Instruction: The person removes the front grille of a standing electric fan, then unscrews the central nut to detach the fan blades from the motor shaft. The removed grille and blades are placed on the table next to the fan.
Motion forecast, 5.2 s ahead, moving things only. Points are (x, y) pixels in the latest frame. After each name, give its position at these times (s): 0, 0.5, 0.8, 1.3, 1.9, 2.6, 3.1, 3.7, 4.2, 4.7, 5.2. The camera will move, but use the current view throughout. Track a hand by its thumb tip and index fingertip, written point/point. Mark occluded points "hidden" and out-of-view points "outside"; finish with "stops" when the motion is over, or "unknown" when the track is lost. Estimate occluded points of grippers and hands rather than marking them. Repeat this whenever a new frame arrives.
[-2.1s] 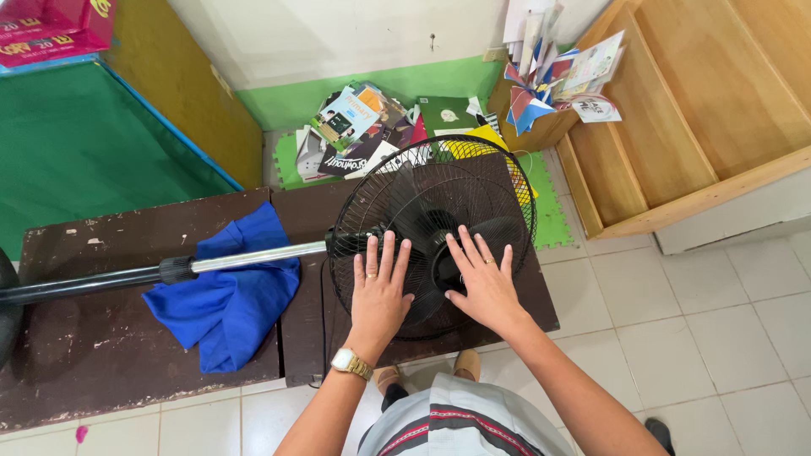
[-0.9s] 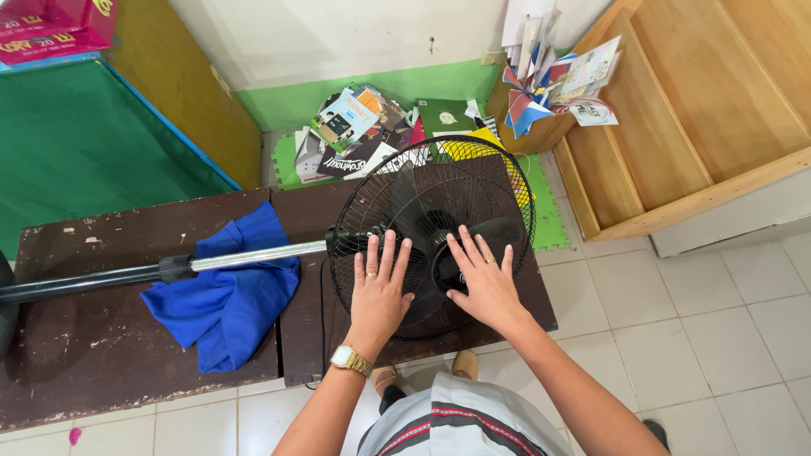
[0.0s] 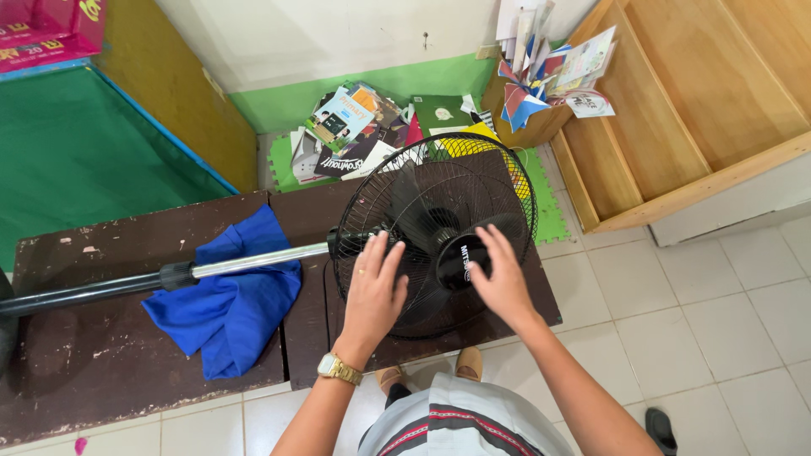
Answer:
black standing electric fan: (342, 244) (349, 244) (339, 252) (336, 248) (344, 245) (339, 252) (340, 253) (321, 261) stops
round black wire front fan grille: (442, 241) (444, 237) (433, 247) (431, 245) (438, 247) (437, 257) (435, 259) (417, 263) stops
left hand: (404, 277)/(401, 242) (446, 257)/(452, 216) (464, 220)/(457, 177) (465, 214)/(457, 172) (422, 186)/(418, 162) (399, 175)/(391, 180) (402, 172)/(392, 181) (466, 260)/(469, 227) (466, 257)/(474, 225) (468, 260)/(476, 227) (460, 257)/(466, 221)
right hand: (470, 265)/(481, 228) (515, 251)/(516, 232) (523, 178)/(521, 163) (498, 156)/(489, 164) (483, 182)/(497, 153) (456, 219)/(480, 171) (455, 222)/(481, 173) (519, 256)/(506, 257) (511, 269)/(497, 275) (509, 278)/(500, 287) (526, 257)/(513, 258)

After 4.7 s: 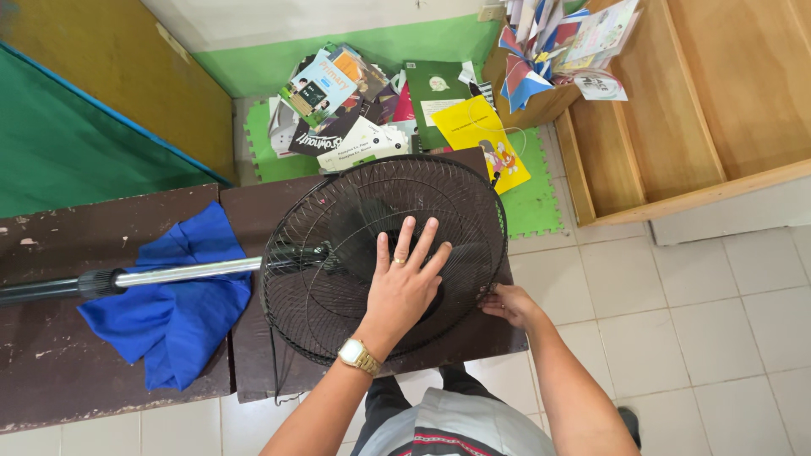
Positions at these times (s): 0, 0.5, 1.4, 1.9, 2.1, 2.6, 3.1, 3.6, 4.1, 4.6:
black standing electric fan: (279, 260) (281, 262) (290, 261) (275, 267) (275, 268) (272, 269) (271, 270) (292, 257) stops
round black wire front fan grille: (390, 267) (393, 266) (406, 263) (393, 270) (394, 272) (388, 275) (388, 277) (411, 263) stops
left hand: (435, 281)/(446, 246) (426, 280)/(433, 242) (296, 307)/(272, 293) (280, 315)/(287, 305) (278, 308)/(289, 310) (279, 321)/(289, 307) (289, 323)/(290, 318) (276, 324)/(272, 314) (283, 317)/(281, 305) (281, 317)/(277, 306)
right hand: (491, 283)/(480, 292) (510, 264)/(497, 263) (504, 247)/(516, 236) (325, 311)/(313, 278) (315, 310)/(299, 279) (318, 311)/(306, 279) (320, 313)/(310, 276) (532, 219)/(531, 215) (536, 215)/(531, 213) (533, 214)/(529, 221)

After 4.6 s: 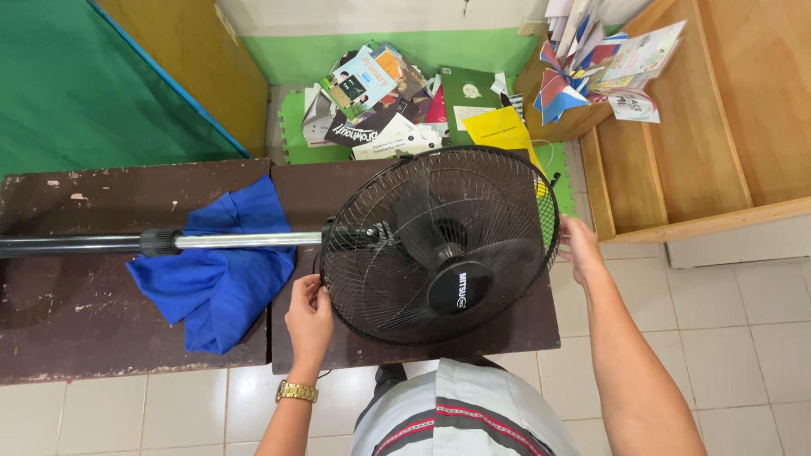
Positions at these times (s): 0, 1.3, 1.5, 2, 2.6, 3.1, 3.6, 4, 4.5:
black standing electric fan: (335, 237) (329, 231) (330, 229) (330, 226) (323, 221) (330, 220) (336, 234) (339, 237) (349, 232)
round black wire front fan grille: (445, 252) (439, 239) (441, 235) (441, 231) (435, 220) (442, 222) (447, 244) (447, 249) (456, 247)
left hand: (324, 287)/(320, 277) (374, 341)/(379, 332) (380, 342)/(381, 327) (418, 348)/(412, 336) (419, 340)/(423, 337) (416, 335)/(422, 339) (404, 356)/(408, 346) (339, 314)/(320, 295) (342, 253)/(338, 244)
right hand: (565, 217)/(559, 224) (510, 300)/(499, 298) (510, 300)/(504, 300) (515, 300)/(508, 299) (513, 293)/(508, 289) (510, 297)/(511, 294) (514, 303)/(506, 299) (530, 304)/(512, 303) (542, 283)/(539, 277)

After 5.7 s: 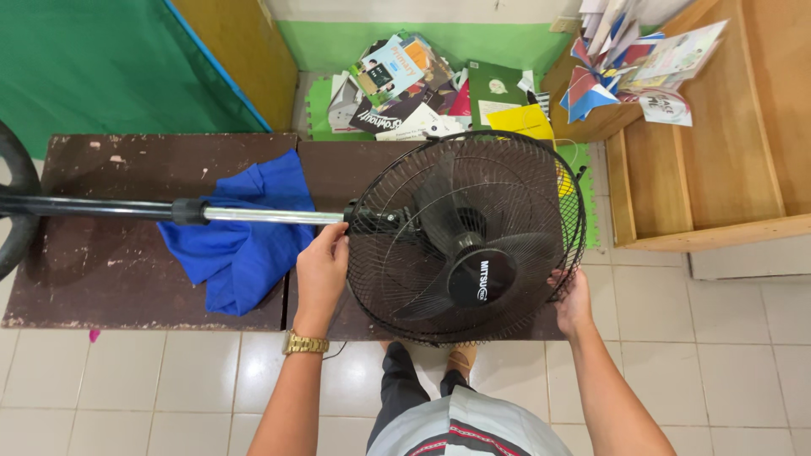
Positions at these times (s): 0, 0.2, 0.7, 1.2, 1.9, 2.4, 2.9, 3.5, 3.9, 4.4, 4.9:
black standing electric fan: (357, 219) (361, 220) (369, 222) (373, 224) (377, 226) (360, 224) (357, 222) (355, 225) (357, 225) (353, 227) (351, 227)
left hand: (344, 237)/(344, 225) (350, 226)/(348, 211) (432, 139)/(426, 139) (427, 147)/(423, 141) (424, 156)/(427, 145) (354, 202)/(356, 193) (339, 276)/(340, 271) (341, 280)/(337, 268) (316, 286)/(322, 280) (340, 286)/(334, 282) (337, 284)/(329, 274)
right hand: (577, 266)/(559, 270) (573, 264)/(559, 265) (572, 270)/(579, 247) (581, 250)/(565, 257) (572, 247)/(573, 231) (581, 243)/(574, 233) (575, 231)/(580, 230) (585, 235)/(579, 229) (587, 233)/(582, 228) (586, 239)/(580, 229) (579, 241)/(576, 233)

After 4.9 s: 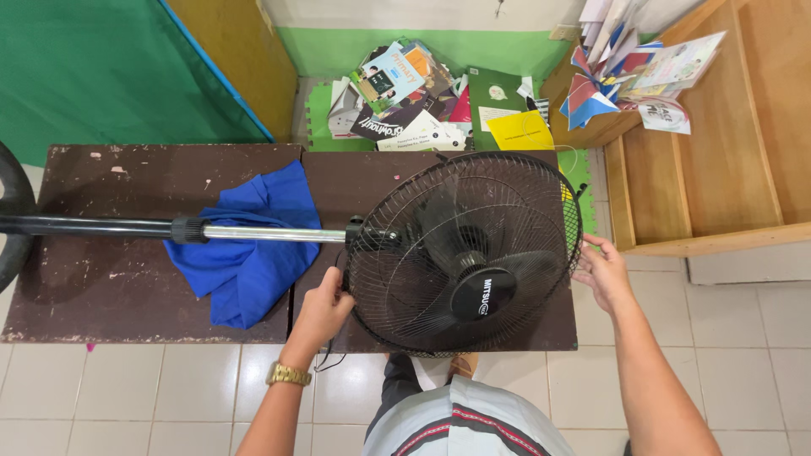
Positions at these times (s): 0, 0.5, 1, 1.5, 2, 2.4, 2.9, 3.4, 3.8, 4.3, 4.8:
black standing electric fan: (359, 237) (351, 232) (344, 235) (341, 231) (338, 231) (338, 231) (348, 236) stops
round black wire front fan grille: (469, 260) (458, 260) (452, 263) (450, 257) (447, 257) (450, 258) (462, 265) (438, 266) (444, 268) (445, 265) (440, 271)
left hand: (347, 295)/(339, 285) (335, 287)/(330, 276) (330, 290)/(323, 280) (333, 289)/(325, 279) (333, 291)/(326, 282) (333, 293)/(339, 288) (339, 237)/(341, 242) (348, 232)/(349, 235) (349, 231)/(348, 237) (353, 231)/(349, 233) (344, 233)/(336, 238)
right hand: (585, 246)/(582, 237) (571, 252)/(570, 242) (571, 245)/(593, 223) (357, 285)/(346, 256) (342, 276)/(335, 257) (342, 273)/(343, 258) (341, 271)/(336, 265) (343, 294)/(341, 283) (348, 296)/(352, 286) (348, 285)/(348, 280) (355, 297)/(349, 290)

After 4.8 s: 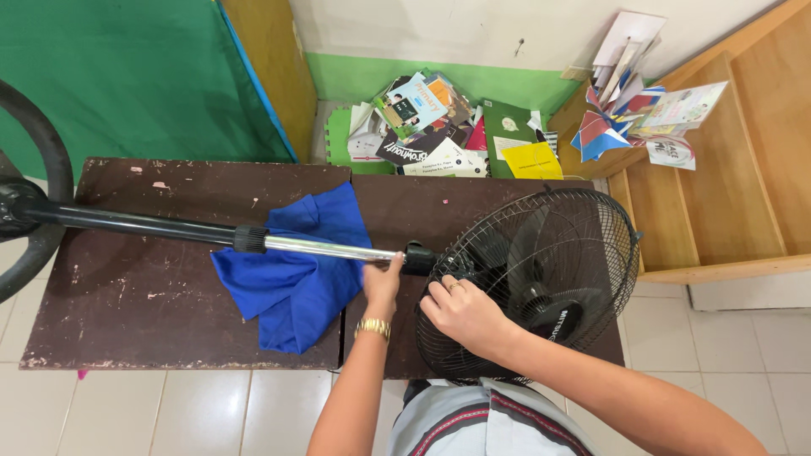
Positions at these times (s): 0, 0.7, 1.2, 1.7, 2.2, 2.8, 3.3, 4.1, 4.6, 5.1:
black standing electric fan: (417, 260) (415, 261) (387, 265) (375, 270) (373, 267) (372, 259) (373, 251) (373, 249) (362, 254) (363, 245)
round black wire front fan grille: (532, 290) (529, 290) (492, 289) (480, 290) (473, 286) (466, 263) (466, 256) (464, 250) (453, 263) (455, 234)
left hand: (399, 254)/(387, 258) (411, 319)/(410, 310) (370, 329)/(366, 320) (355, 321)/(353, 311) (353, 314)/(346, 301) (366, 272)/(346, 272) (370, 258)/(345, 263) (367, 250)/(348, 259) (396, 346)/(364, 325) (454, 362)/(453, 362)
right hand: (443, 314)/(440, 308) (471, 312)/(480, 273) (484, 315)/(524, 262) (571, 265)/(594, 248) (589, 263)/(586, 253) (580, 259)/(572, 255) (561, 308)/(557, 302) (566, 312)/(550, 309) (545, 321)/(536, 319) (548, 304)/(542, 305)

